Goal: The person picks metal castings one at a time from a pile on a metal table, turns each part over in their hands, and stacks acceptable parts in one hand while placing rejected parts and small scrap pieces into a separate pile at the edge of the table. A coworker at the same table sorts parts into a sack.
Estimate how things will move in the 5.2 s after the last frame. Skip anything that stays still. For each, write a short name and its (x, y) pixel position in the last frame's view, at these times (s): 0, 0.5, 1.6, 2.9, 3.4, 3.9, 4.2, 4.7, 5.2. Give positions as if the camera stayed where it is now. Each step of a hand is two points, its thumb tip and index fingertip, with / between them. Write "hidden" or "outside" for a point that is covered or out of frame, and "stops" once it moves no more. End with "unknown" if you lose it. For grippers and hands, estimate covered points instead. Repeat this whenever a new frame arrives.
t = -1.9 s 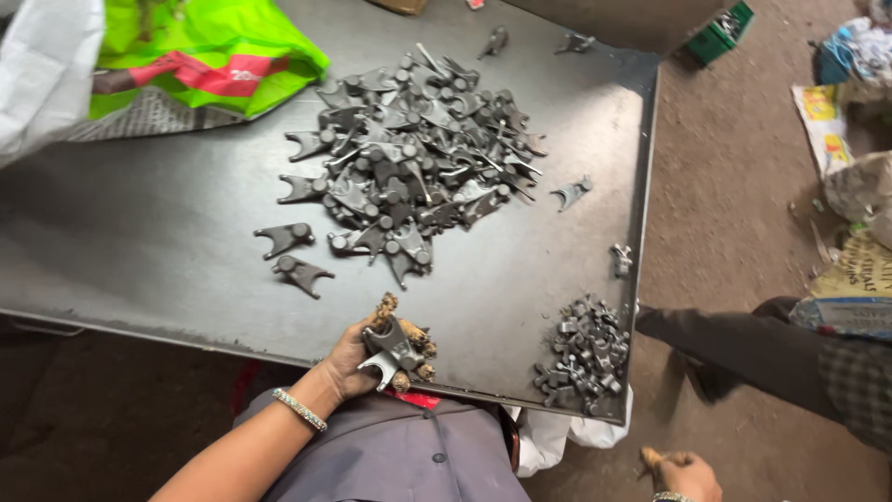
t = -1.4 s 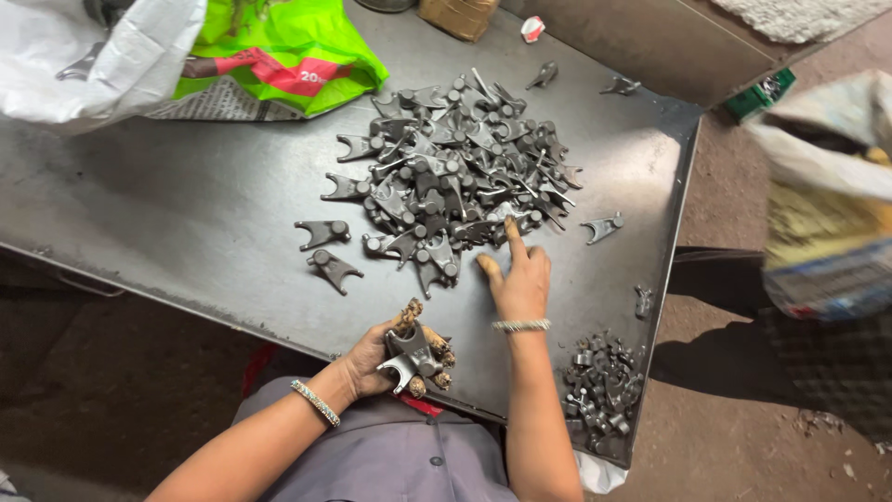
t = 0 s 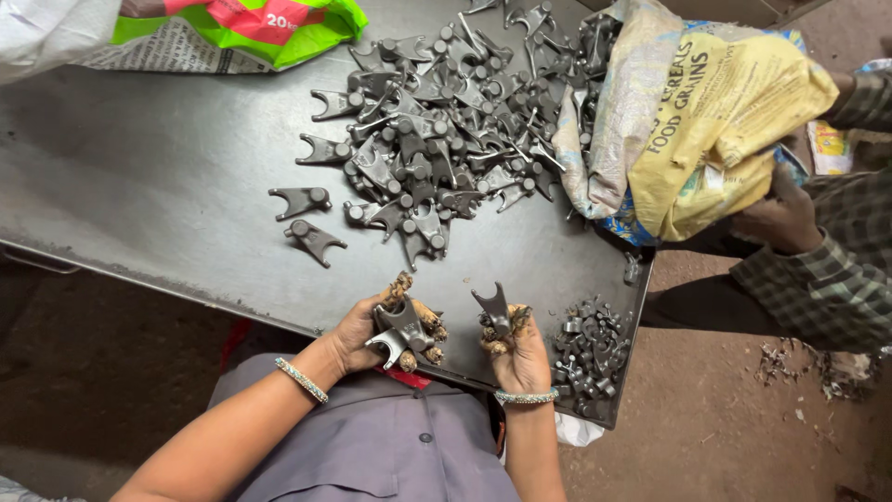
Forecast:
forked metal casting: (495, 310) (499, 309) hidden (474, 305) (494, 300) (397, 301) stops
forked metal casting: hidden hidden hidden hidden (457, 313) (450, 311) (481, 307) (495, 298) (490, 303)
left hand: (401, 277)/(435, 310) (401, 275)/(434, 307) (397, 269)/(433, 300) (389, 270)/(427, 299) (389, 266)/(440, 288) (384, 269)/(429, 281) (384, 273)/(433, 287) (384, 277)/(429, 289) (384, 280)/(433, 288)
right hand: (521, 317)/(510, 310) (529, 319)/(512, 316) (527, 304)/(541, 291) (475, 323)/(509, 295) (518, 311)/(505, 300) (452, 323)/(452, 293) (499, 319)/(511, 286) (515, 303)/(512, 265) (509, 303)/(495, 287)

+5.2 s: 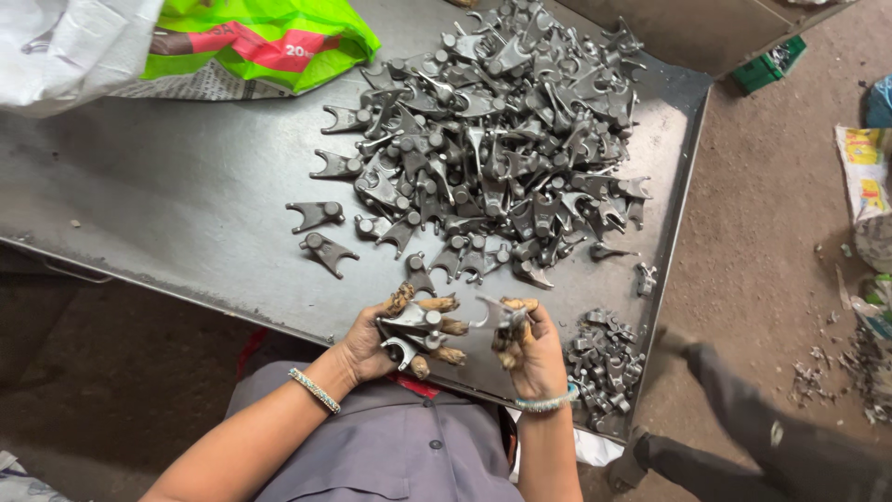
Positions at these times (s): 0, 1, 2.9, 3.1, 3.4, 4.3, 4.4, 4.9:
bunch of forked metal castings: (410, 335) (48, 133) outside outside outside outside outside hidden
green and white plastic sack: (178, 45) (178, 45) outside (227, 48) stops
forked metal casting: hidden (461, 241) hidden hidden (521, 283) (474, 308) (459, 308) (406, 280)
forked metal casting: hidden hidden hidden hidden hidden (497, 263) (497, 263) (495, 285)
left hand: (399, 296)/(448, 304) outside outside outside (128, 25)/outside (436, 288)/(446, 295) (426, 283)/(442, 291) (428, 284)/(419, 259)
right hand: (523, 319)/(510, 303) (461, 252)/(478, 222) unknown

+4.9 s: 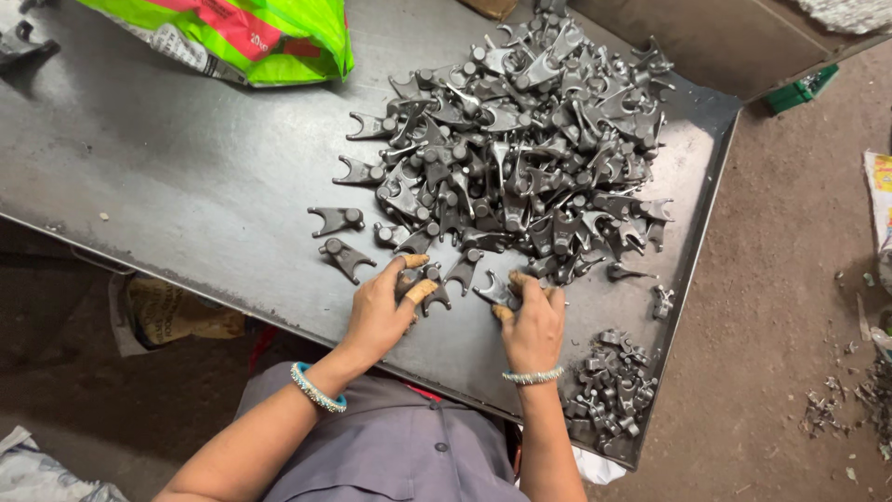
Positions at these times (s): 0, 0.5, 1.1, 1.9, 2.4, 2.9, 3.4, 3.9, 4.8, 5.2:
forked metal casting: (408, 283) (434, 304) (435, 310) (433, 310) (428, 308) (431, 309) (394, 307) (399, 299) (397, 307) (418, 316)
forked metal casting: (498, 293) (520, 326) (497, 329) (489, 328) (505, 326) (508, 330) (400, 298) (405, 295) (410, 302) (433, 313)
forked metal casting: (435, 290) (435, 290) (435, 290) (435, 290) (435, 290) (435, 290) (473, 308) (490, 325) (401, 305) (424, 314)
forked metal casting: (464, 269) (464, 269) (464, 269) (464, 269) (464, 269) (464, 269) (464, 269) (464, 269) (477, 262) (504, 305)
left hand: (430, 288)/(423, 262) (441, 308)/(448, 292) (457, 315)/(460, 308) (458, 314)/(461, 309) (449, 304)/(452, 302) (450, 306)/(457, 305) (394, 265)/(419, 274) (406, 263)/(426, 268) (394, 264)/(419, 268) (421, 275)/(445, 277)
right hand: (498, 309)/(515, 278) (545, 337)/(531, 331) (494, 349)/(525, 325) (488, 349)/(522, 322) (539, 339)/(523, 328) (539, 339)/(521, 332) (463, 318)/(479, 289) (507, 322)/(513, 296) (461, 273)/(487, 252) (523, 300)/(514, 279)

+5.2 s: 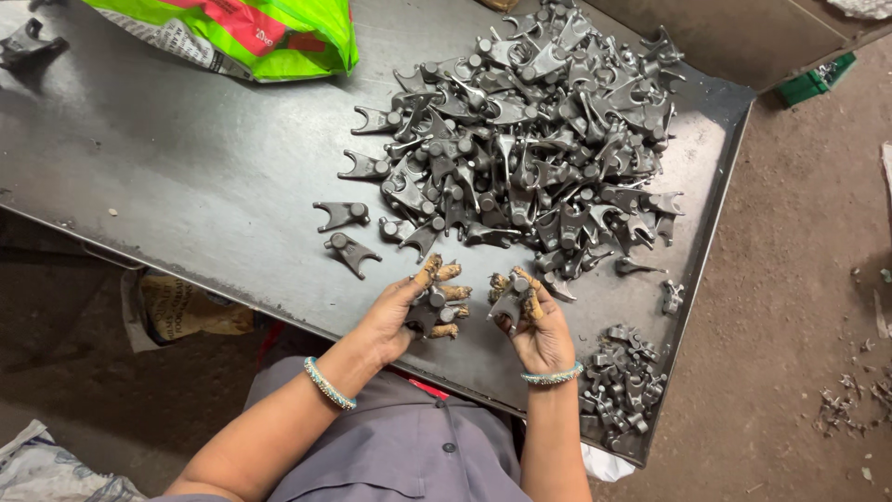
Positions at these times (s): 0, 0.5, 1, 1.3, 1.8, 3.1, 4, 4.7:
forked metal casting: (424, 312) (411, 325) (244, 217) (53, 115) hidden hidden hidden hidden
forked metal casting: (439, 310) (426, 326) (246, 209) (50, 107) hidden hidden hidden hidden
forked metal casting: (426, 308) (415, 320) (244, 223) (54, 127) hidden hidden hidden hidden
forked metal casting: (510, 301) (440, 290) (296, 209) (296, 209) hidden hidden hidden hidden
forked metal casting: hidden hidden (541, 296) (546, 300) (501, 323) (478, 300) (502, 302) (458, 315)
left hand: (426, 270)/(451, 273) (408, 282)/(430, 286) (202, 172)/(245, 160) (117, 116)/(122, 99) (377, 279)/(352, 216) (456, 279)/(465, 275) (401, 243)/(395, 235) (443, 267)/(461, 286)
right hand: (530, 296)/(521, 275) (500, 291)/(516, 274) (519, 296)/(548, 284) (524, 305)/(548, 293) (503, 336)/(527, 318) (518, 300)/(502, 293) (518, 307)/(527, 276) (504, 304)/(517, 281)

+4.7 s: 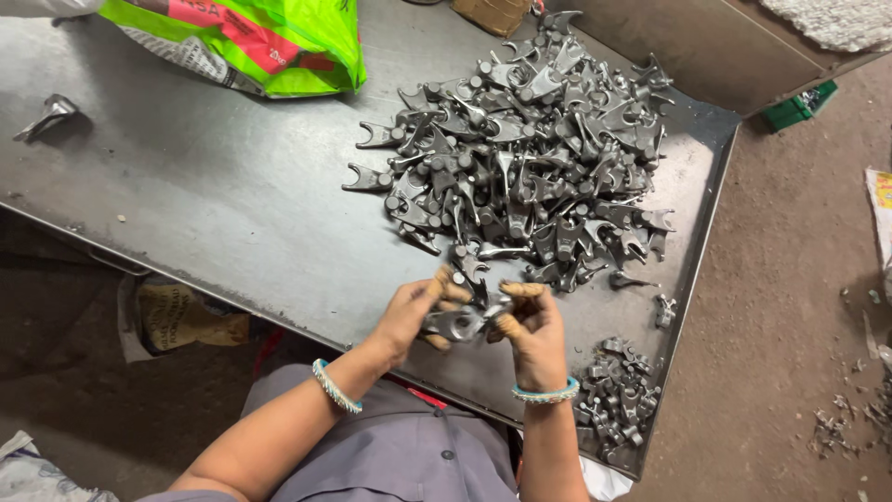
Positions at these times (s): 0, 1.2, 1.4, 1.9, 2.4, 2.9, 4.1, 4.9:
forked metal casting: (456, 325) (441, 309) (410, 297) (75, 74) (53, 89) (53, 89) hidden hidden
forked metal casting: hidden hidden hidden (457, 246) (515, 292) (513, 301) hidden hidden
forked metal casting: (368, 179) (368, 179) (368, 179) (368, 179) (381, 206) (401, 259) (413, 286) (443, 313)
forked metal casting: hidden hidden hidden hidden (468, 269) (468, 269) (516, 310) (494, 310)
left hand: (442, 278)/(459, 297) (438, 263)/(462, 276) (407, 247)/(433, 260) (210, 105)/(207, 82) (395, 240)/(379, 191) (418, 270)/(402, 256) (421, 290)/(412, 269) (448, 269)/(472, 290)
right hand: (501, 316)/(514, 294) (504, 289)/(491, 288) (461, 264)/(483, 245) (446, 262)/(466, 229) (513, 290)/(525, 274) (530, 285)/(516, 268) (509, 325)/(531, 300) (518, 312)/(518, 295)

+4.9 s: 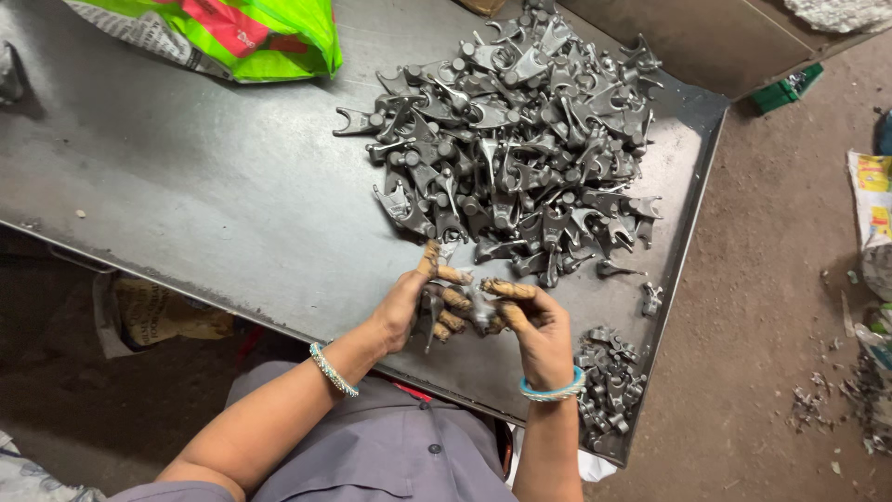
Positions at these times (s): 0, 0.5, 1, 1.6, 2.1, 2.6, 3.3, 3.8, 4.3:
forked metal casting: (429, 307) (404, 299) (430, 316) (392, 290) (421, 316) (89, 95) hidden hidden hidden
forked metal casting: (438, 307) (438, 307) (440, 299) (390, 279) (411, 312) (90, 98) hidden hidden hidden
forked metal casting: (481, 304) (415, 285) hidden hidden hidden hidden hidden hidden hidden
forked metal casting: hidden (499, 304) (496, 303) (492, 302) (430, 285) (87, 87) hidden hidden hidden
forked metal casting: (449, 248) (449, 248) (449, 248) (449, 248) (449, 248) (449, 248) (470, 295) (494, 297) (486, 297)
forked metal casting: (358, 123) (358, 123) (358, 123) (358, 123) (358, 123) (358, 123) (359, 153) (359, 211) (376, 282)
left hand: (434, 262)/(459, 282) (411, 264)/(425, 270) (428, 271)/(450, 280) (397, 247)/(417, 253) (436, 282)/(445, 277) (34, 90)/(109, 78) (376, 208)/(359, 137) (375, 263)/(357, 198) (414, 294)/(397, 270)
right hand: (506, 304)/(505, 287) (487, 313)/(504, 292) (484, 299)/(487, 278) (504, 303)/(508, 281) (459, 294)/(467, 281) (432, 286)/(456, 246) (467, 313)/(490, 294) (518, 310)/(507, 301) (510, 308)/(500, 300)

